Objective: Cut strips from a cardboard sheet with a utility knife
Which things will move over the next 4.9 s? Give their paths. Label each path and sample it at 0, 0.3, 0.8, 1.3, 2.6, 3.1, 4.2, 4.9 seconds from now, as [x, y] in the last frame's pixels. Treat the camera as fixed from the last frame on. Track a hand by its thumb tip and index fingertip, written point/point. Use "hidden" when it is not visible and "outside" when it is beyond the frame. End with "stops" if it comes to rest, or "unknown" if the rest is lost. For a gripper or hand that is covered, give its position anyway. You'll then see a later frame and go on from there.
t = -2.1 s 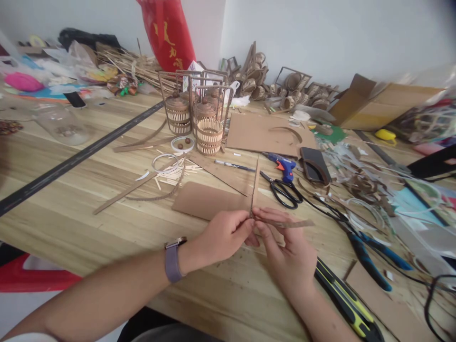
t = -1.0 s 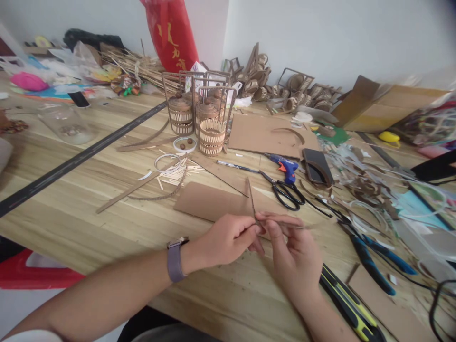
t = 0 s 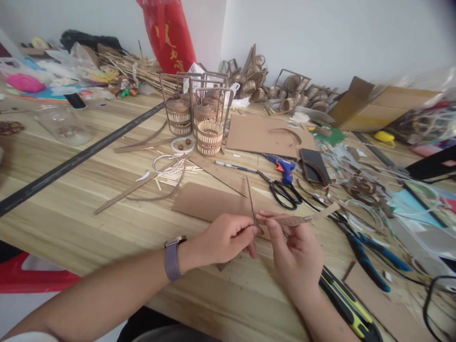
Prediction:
corrugated cardboard strip: [254, 217] [256, 220] [256, 215] [258, 224] [252, 224] [255, 221] [253, 225] [246, 229]
thin brown paper liner strip: [298, 220] [298, 216] [296, 224] [302, 216] [303, 221] [301, 224] [319, 230] [291, 220]
left hand: [259, 229]/[252, 250] [261, 235]/[255, 254] [261, 224]/[255, 239] [261, 233]/[252, 255] [262, 229]/[252, 244] [258, 226]/[256, 243] [262, 229]/[254, 248] [267, 223]/[256, 241]
right hand: [267, 219]/[264, 219] [272, 217]/[269, 218] [260, 226]/[260, 223] [273, 219]/[270, 221] [266, 223]/[265, 224] [264, 223]/[261, 222] [265, 223]/[262, 222] [261, 225]/[259, 223]

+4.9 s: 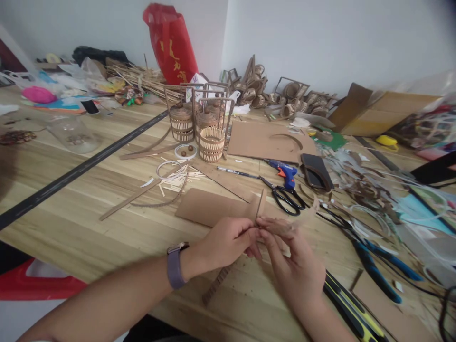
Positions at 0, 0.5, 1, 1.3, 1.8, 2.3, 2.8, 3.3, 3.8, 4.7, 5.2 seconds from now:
corrugated cardboard strip: [249, 236] [246, 249] [236, 250] [233, 260] [239, 262] [231, 267] [227, 268] [233, 269] [227, 271] [225, 275] [235, 270]
thin brown paper liner strip: [294, 226] [296, 222] [300, 235] [294, 221] [288, 216] [287, 217] [297, 233] [290, 222] [301, 223] [294, 223] [291, 226]
left hand: [270, 230]/[259, 248] [265, 234]/[253, 253] [254, 233]/[255, 244] [251, 240]/[250, 252] [268, 228]/[261, 247] [263, 235]/[258, 256] [259, 229]/[255, 246] [261, 236]/[261, 247] [270, 233]/[264, 250] [257, 238]/[260, 254] [268, 227]/[262, 244]
right hand: [264, 232]/[262, 229] [273, 224]/[275, 231] [261, 234]/[255, 230] [275, 223]/[275, 232] [261, 233]/[260, 229] [272, 224]/[273, 231] [258, 237]/[251, 231] [270, 227]/[272, 233] [265, 231]/[261, 228] [271, 225]/[271, 231] [263, 229]/[264, 227]

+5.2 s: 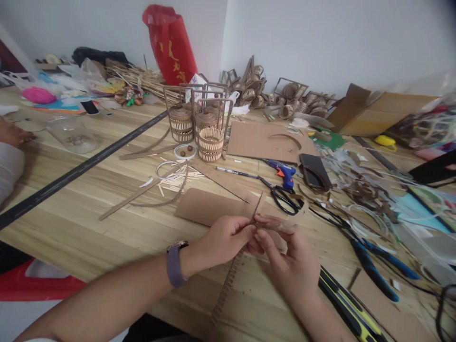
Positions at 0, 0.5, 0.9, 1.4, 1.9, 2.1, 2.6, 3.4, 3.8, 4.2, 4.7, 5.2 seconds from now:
corrugated cardboard strip: [233, 269] [233, 271] [229, 275] [217, 274] [219, 277] [220, 277] [213, 280] [211, 281] [224, 284] [211, 283] [227, 285] [209, 285]
thin brown paper liner strip: [289, 225] [298, 226] [291, 219] [306, 234] [301, 227] [290, 222] [290, 221] [289, 225] [291, 220] [286, 226] [291, 227] [292, 220]
left hand: [265, 226]/[260, 243] [264, 231]/[260, 245] [261, 236]/[260, 251] [255, 233]/[255, 245] [266, 230]/[258, 245] [267, 225]/[258, 242] [262, 232]/[258, 250] [254, 233]/[261, 247] [261, 228]/[257, 242] [256, 228]/[254, 244] [260, 231]/[258, 245] [253, 232]/[254, 246]
right hand: [261, 228]/[261, 227] [264, 226]/[262, 223] [273, 219]/[275, 223] [263, 231]/[259, 229] [270, 224]/[273, 226] [261, 228]/[262, 223] [270, 222]/[266, 223] [269, 224]/[268, 229] [269, 223]/[268, 228] [259, 228]/[258, 223] [265, 228]/[263, 224] [263, 224]/[260, 222]

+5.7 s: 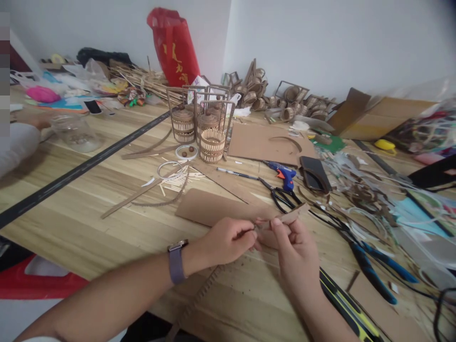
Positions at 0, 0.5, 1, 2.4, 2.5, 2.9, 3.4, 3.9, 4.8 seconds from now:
corrugated cardboard strip: [206, 287] [223, 287] [208, 288] [211, 289] [210, 291] [192, 283] [211, 284] [234, 281] [164, 178]
thin brown paper liner strip: [289, 218] [284, 222] [286, 213] [280, 213] [285, 217] [288, 211] [303, 207] [280, 196] hidden
left hand: [262, 236]/[256, 251] [257, 227]/[256, 242] [259, 237]/[257, 253] [252, 229]/[251, 239] [252, 228]/[249, 239] [251, 235]/[247, 245] [264, 238]/[259, 247] [281, 255]/[257, 270] [166, 182]/[168, 181]
right hand: [271, 218]/[265, 220] [258, 230]/[255, 225] [271, 218]/[269, 226] [259, 229]/[256, 225] [257, 231]/[254, 226] [268, 224]/[266, 227] [284, 214]/[287, 216] [286, 211]/[280, 228] [382, 194]/[379, 190]

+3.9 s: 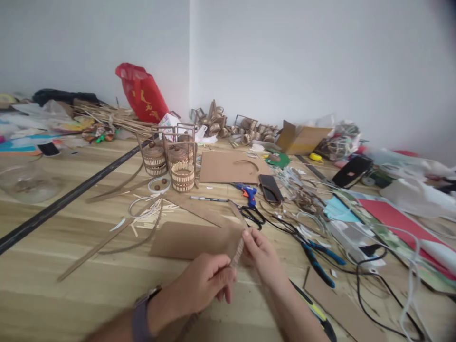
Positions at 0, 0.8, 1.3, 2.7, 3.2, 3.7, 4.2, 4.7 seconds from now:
corrugated cardboard strip: [203, 306] [135, 220] [112, 238] stops
rectangular cardboard sheet: [196, 241] [196, 241] [207, 244] [236, 261] [225, 260] [217, 257] [214, 249] [219, 249]
straight ruler: hidden hidden hidden [70, 310] [208, 218] [220, 268] [214, 263] [222, 263]
black and yellow utility knife: [308, 302] [308, 302] [297, 288] [274, 241] stops
left hand: [240, 269]/[227, 290] [137, 223]/[140, 220] [195, 263]/[202, 233] [241, 266]/[229, 243] [229, 271]/[222, 247] [201, 279]/[199, 264] [199, 270]/[203, 236] [198, 270]/[202, 239]
right hand: [242, 229]/[244, 245] [304, 202]/[304, 198] [283, 269]/[275, 257] [116, 308]/[124, 309] [213, 227]/[214, 230] [245, 260]/[247, 264] [235, 258]/[234, 254] [254, 262]/[250, 256]

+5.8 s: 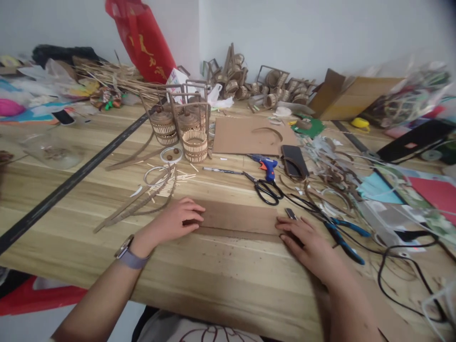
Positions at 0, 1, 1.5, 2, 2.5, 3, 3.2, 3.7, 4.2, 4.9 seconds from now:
straight ruler: [235, 233] [234, 234] [233, 235] [232, 235] [232, 234] [233, 235] [235, 236] [237, 236] [244, 236] [239, 235]
left hand: [198, 223]/[202, 224] [192, 225]/[198, 225] [190, 226]/[196, 226] [190, 225]/[196, 227] [190, 225]/[196, 228] [191, 225]/[196, 228] [191, 221]/[197, 228] [201, 222]/[205, 227] [231, 223]/[254, 232] [235, 225]/[256, 230]
right hand: [282, 235]/[275, 230] [283, 238]/[279, 237] [280, 238]/[278, 238] [280, 236]/[278, 235] [280, 237]/[277, 236] [279, 236]/[275, 231] [279, 238]/[275, 232] [279, 236]/[275, 231] [280, 236]/[275, 233] [224, 175]/[226, 169]

